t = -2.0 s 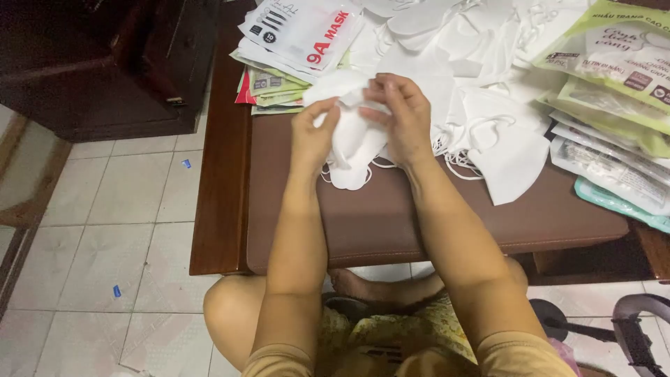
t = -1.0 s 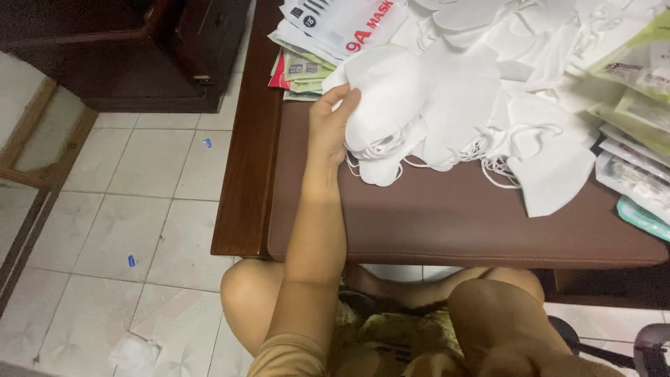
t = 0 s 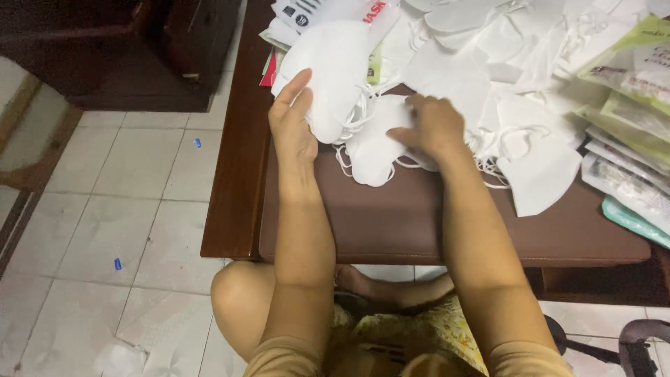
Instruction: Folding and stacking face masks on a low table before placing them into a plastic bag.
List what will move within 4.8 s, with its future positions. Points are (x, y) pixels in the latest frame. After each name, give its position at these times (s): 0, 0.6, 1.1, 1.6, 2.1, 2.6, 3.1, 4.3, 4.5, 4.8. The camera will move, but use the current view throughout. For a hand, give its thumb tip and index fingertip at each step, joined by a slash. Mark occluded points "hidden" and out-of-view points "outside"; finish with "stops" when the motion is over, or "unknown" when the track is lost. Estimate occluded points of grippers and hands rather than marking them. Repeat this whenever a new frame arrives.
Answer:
stack of white face masks: (329, 80) (347, 79) (384, 112) (333, 82) (330, 82) (374, 116) (327, 84) (361, 103) (338, 87) (331, 85)
white face mask: (379, 141) (396, 122) (390, 109) hidden hidden hidden hidden hidden hidden hidden
white face mask: hidden hidden hidden (381, 129) (417, 75) (379, 113) hidden hidden hidden hidden
white face mask: hidden hidden hidden hidden (380, 143) (380, 139) (380, 136) (370, 100) hidden hidden
left hand: (307, 91)/(304, 73) (340, 91)/(342, 77) (392, 126)/(391, 116) (307, 82)/(311, 82) (308, 82)/(310, 80) (365, 101)/(361, 103) (297, 76)/(300, 80) (349, 90)/(345, 89) (314, 80)/(311, 79) (304, 81)/(300, 78)
right hand: (397, 132)/(410, 106) (426, 92)/(430, 94) (415, 82)/(415, 88) (393, 132)/(405, 108) (450, 69)/(453, 65) (395, 95)/(402, 90) (389, 131)/(403, 99) (387, 106)/(391, 86) (388, 110)/(406, 83) (388, 117)/(396, 91)

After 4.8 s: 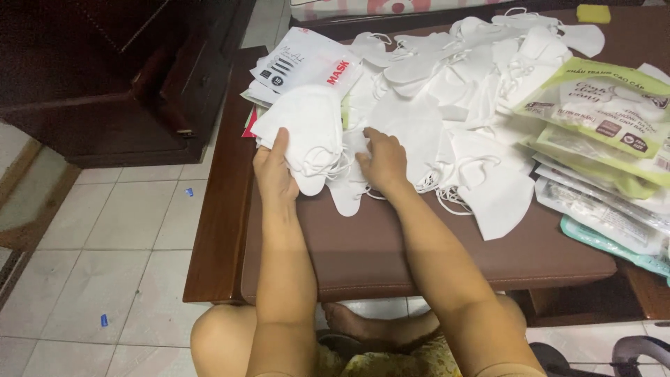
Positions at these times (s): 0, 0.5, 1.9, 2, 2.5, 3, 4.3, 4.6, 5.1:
stack of white face masks: (307, 131) (309, 136) (323, 147) (335, 152) (348, 153) (358, 152) (359, 144) (376, 141) (295, 122)
white face mask: (353, 170) (366, 119) hidden hidden hidden hidden hidden hidden hidden
white face mask: hidden hidden (377, 128) (360, 143) (351, 149) (364, 148) hidden hidden hidden
left hand: (282, 129)/(280, 127) (286, 131)/(287, 130) (313, 136)/(308, 138) (316, 135)/(316, 139) (321, 131)/(322, 134) (314, 130)/(339, 134) (353, 137)/(334, 138) (341, 119)/(343, 120) (273, 121)/(289, 112)
right hand: (361, 156)/(367, 133) (391, 120)/(403, 105) (396, 121)/(405, 107) (381, 132)/(389, 118) (369, 134)/(371, 132) (384, 129)/(387, 127) (426, 117)/(437, 113) (405, 121)/(408, 122) (447, 108)/(451, 107)

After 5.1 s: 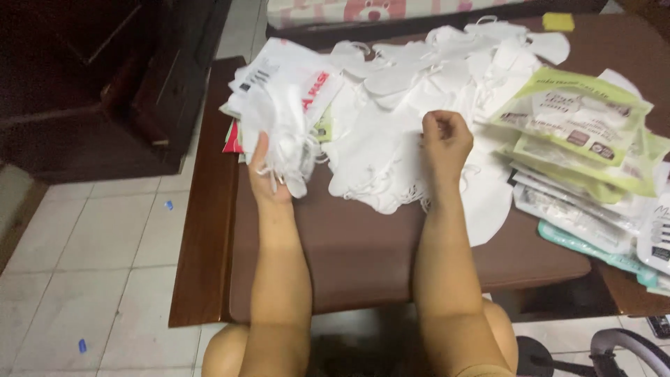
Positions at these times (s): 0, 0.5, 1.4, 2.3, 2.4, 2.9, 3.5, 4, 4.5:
stack of white face masks: (281, 134) (307, 142) (312, 144) (305, 143) (307, 143) (316, 144) (334, 152) (316, 146) (292, 139)
white face mask: hidden (377, 133) (377, 133) (395, 126) (407, 116) (437, 100) (340, 147) hidden hidden
white face mask: hidden hidden hidden hidden hidden (537, 167) (537, 167) (442, 161) (409, 160)
left hand: (259, 134)/(275, 124) (306, 137)/(291, 127) (308, 133)/(293, 127) (306, 131)/(286, 127) (302, 140)/(276, 126) (311, 141)/(291, 127) (330, 149)/(318, 130) (308, 143)/(299, 125) (288, 138)/(274, 128)
right hand: (428, 117)/(432, 116) (382, 151)/(386, 142) (378, 143)/(398, 114) (430, 113)/(434, 107) (441, 107)/(449, 96) (489, 111)/(490, 103) (373, 120)/(378, 109) (388, 155)/(386, 140) (417, 119)/(422, 115)

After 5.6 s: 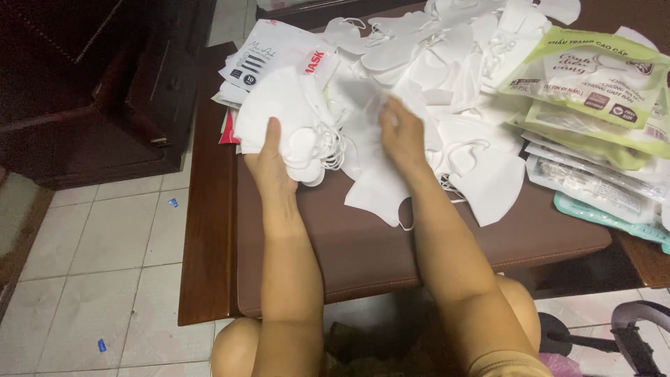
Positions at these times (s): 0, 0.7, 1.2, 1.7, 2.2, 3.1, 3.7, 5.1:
stack of white face masks: (285, 124) (312, 143) (315, 152) (321, 157) (320, 153) (323, 152) (325, 155) (315, 127)
left hand: (273, 117)/(267, 115) (300, 126)/(262, 114) (306, 138)/(271, 113) (312, 138)/(289, 113) (274, 120)/(295, 130) (276, 123)/(292, 104) (288, 123)/(310, 116) (296, 121)/(305, 110)
right hand: (384, 114)/(382, 96) (348, 164)/(344, 109) (348, 166)/(334, 100) (328, 166)/(325, 135) (326, 174)/(330, 140) (333, 162)/(334, 140) (330, 173)/(338, 157) (350, 137)/(349, 118)

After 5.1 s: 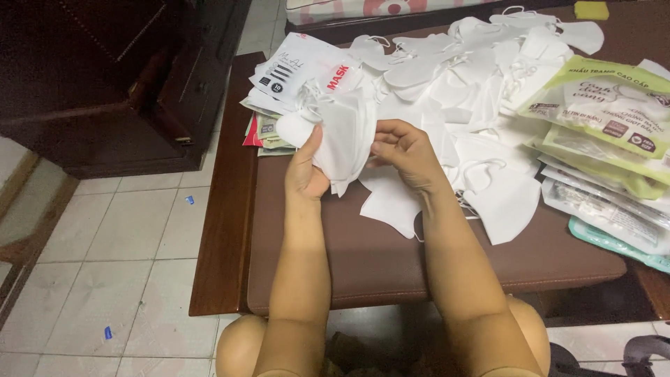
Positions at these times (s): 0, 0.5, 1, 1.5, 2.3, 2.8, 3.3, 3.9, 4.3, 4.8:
right hand: (371, 145)/(370, 128) (374, 143)/(373, 132) (372, 142)/(380, 102) (379, 135)/(381, 104) (373, 137)/(375, 114) (374, 135)/(370, 123) (371, 136)/(368, 117) (364, 142)/(361, 130) (365, 141)/(364, 130) (373, 138)/(385, 99)

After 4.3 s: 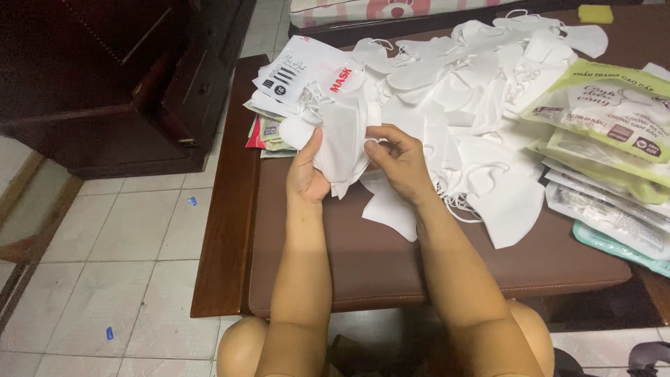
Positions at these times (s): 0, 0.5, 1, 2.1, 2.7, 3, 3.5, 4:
left hand: (319, 131)/(329, 123) (317, 131)/(328, 124) (316, 129)/(327, 123) (317, 127)/(330, 123) (317, 130)/(329, 126) (317, 129)/(330, 123) (317, 128)/(332, 123) (320, 133)/(315, 122)
right hand: (367, 142)/(366, 131) (375, 140)/(387, 101) (353, 169)/(356, 138) (357, 158)/(361, 123) (352, 163)/(358, 131) (355, 154)/(369, 112) (365, 143)/(359, 120) (359, 150)/(390, 103)

